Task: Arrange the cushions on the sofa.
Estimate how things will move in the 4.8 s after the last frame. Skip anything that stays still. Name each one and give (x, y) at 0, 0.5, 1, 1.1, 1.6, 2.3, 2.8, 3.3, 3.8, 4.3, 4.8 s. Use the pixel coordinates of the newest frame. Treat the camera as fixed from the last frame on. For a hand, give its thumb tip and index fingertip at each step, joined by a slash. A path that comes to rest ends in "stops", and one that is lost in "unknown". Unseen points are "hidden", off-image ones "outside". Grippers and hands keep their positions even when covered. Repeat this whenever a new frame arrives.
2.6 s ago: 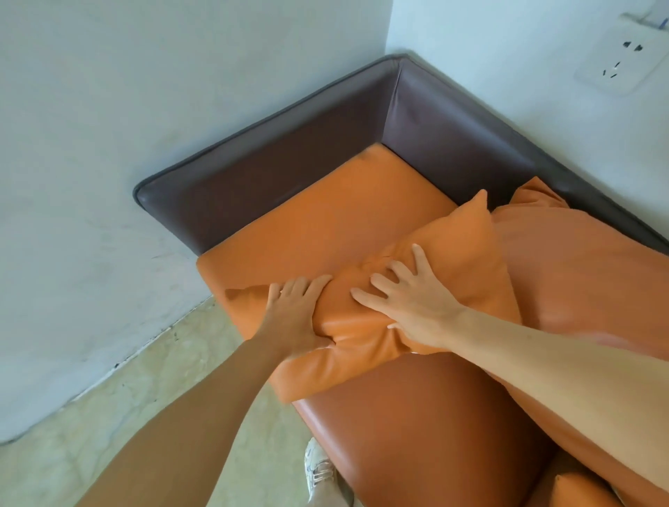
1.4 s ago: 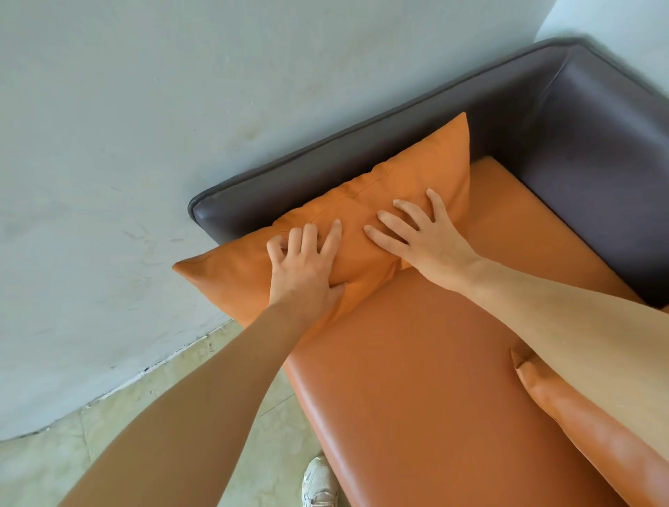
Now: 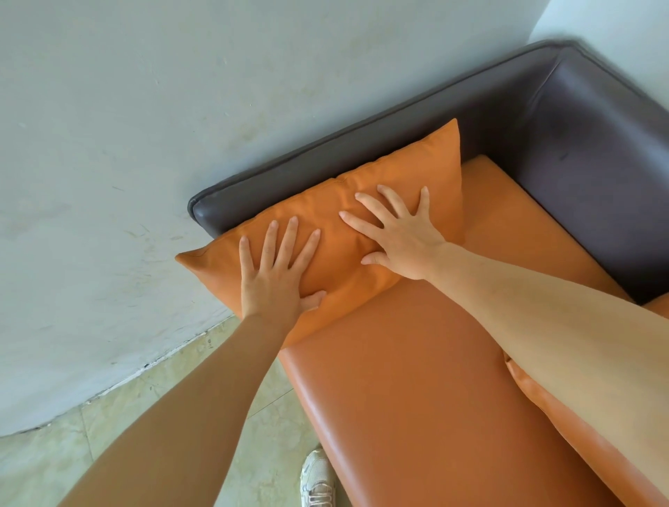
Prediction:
small orange cushion: (334, 240) (337, 226) stops
large glossy orange cushion: (585, 434) (585, 434) (585, 434) (585, 434) (585, 434) outside outside outside outside outside outside
left hand: (330, 290)/(316, 228) (353, 278)/(357, 203) (522, 286)/(549, 188) (583, 301)/(616, 202) outside outside outside outside outside outside outside
right hand: (360, 258)/(342, 207) (407, 266)/(395, 204) (583, 292)/(591, 212) (637, 314)/(649, 232) outside outside outside outside outside outside outside

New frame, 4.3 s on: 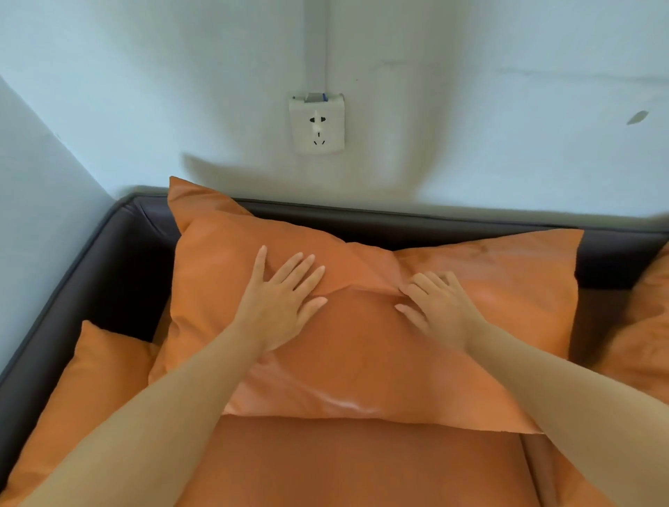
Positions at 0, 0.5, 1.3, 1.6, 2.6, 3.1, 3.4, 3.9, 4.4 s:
large glossy orange cushion: (371, 329) (370, 317) (369, 322) (371, 310) (336, 297) (338, 291) stops
left hand: (321, 295)/(314, 273) (321, 252)/(306, 215) (318, 260)/(294, 254) (316, 233)/(300, 239) (249, 238)/(237, 226) (301, 282)/(294, 231) (301, 277)/(294, 228) (305, 308)/(302, 255) (309, 309)/(303, 258)
right hand: (400, 302)/(407, 295) (394, 270)/(392, 243) (391, 273)/(399, 270) (409, 237)/(419, 248) (349, 236)/(356, 236) (343, 282)/(347, 248) (342, 276)/(349, 245) (340, 331)/(342, 282) (341, 329)/(343, 280)

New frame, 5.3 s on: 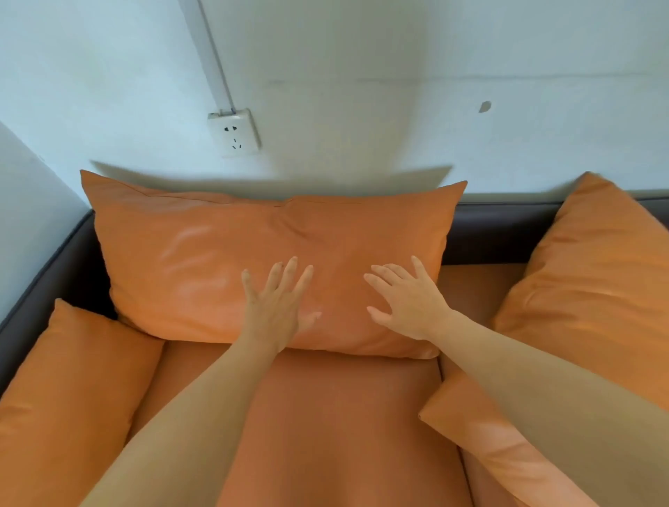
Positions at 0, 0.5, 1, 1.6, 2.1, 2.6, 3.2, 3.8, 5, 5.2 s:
large orange cushion: (591, 335) (591, 335) (591, 335) (591, 335) (608, 346) (594, 345) (639, 346) (653, 268) (595, 264) (599, 265)
left hand: (317, 316)/(304, 269) (408, 306)/(405, 258) (510, 324)/(488, 282) (575, 356)/(515, 306) (567, 341)/(506, 319) (570, 339)/(506, 320) (593, 326)/(558, 334) (626, 216)/(578, 222) (589, 279)/(579, 241) (592, 277)/(576, 241)
right hand: (368, 306)/(367, 277) (472, 310)/(471, 282) (568, 322)/(557, 295) (620, 306)/(577, 282) (590, 288)/(547, 270) (566, 291)/(549, 288) (633, 269)/(627, 274) outside (609, 248)/(612, 220) (612, 248)/(613, 220)

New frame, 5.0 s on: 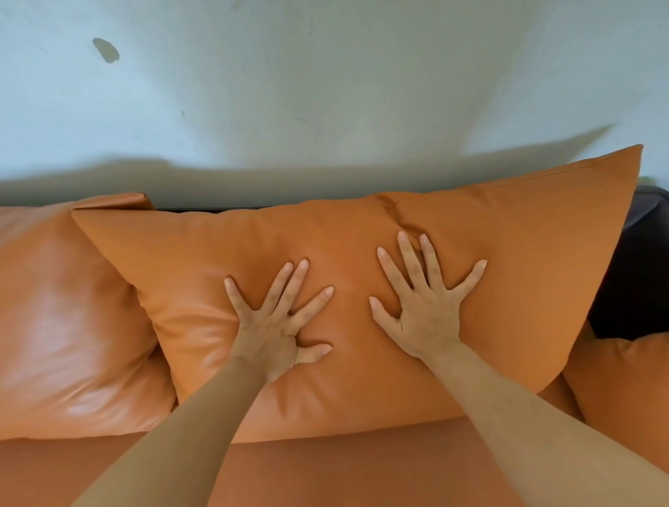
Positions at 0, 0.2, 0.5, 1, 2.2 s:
left hand: (332, 342)/(329, 282) (334, 340)/(328, 281) (334, 342)/(313, 270) (335, 332)/(312, 265) (304, 365)/(273, 295)
right hand: (372, 293)/(382, 248) (372, 294)/(383, 248) (392, 325)/(398, 278) (383, 313)/(390, 267) (402, 333)/(404, 287)

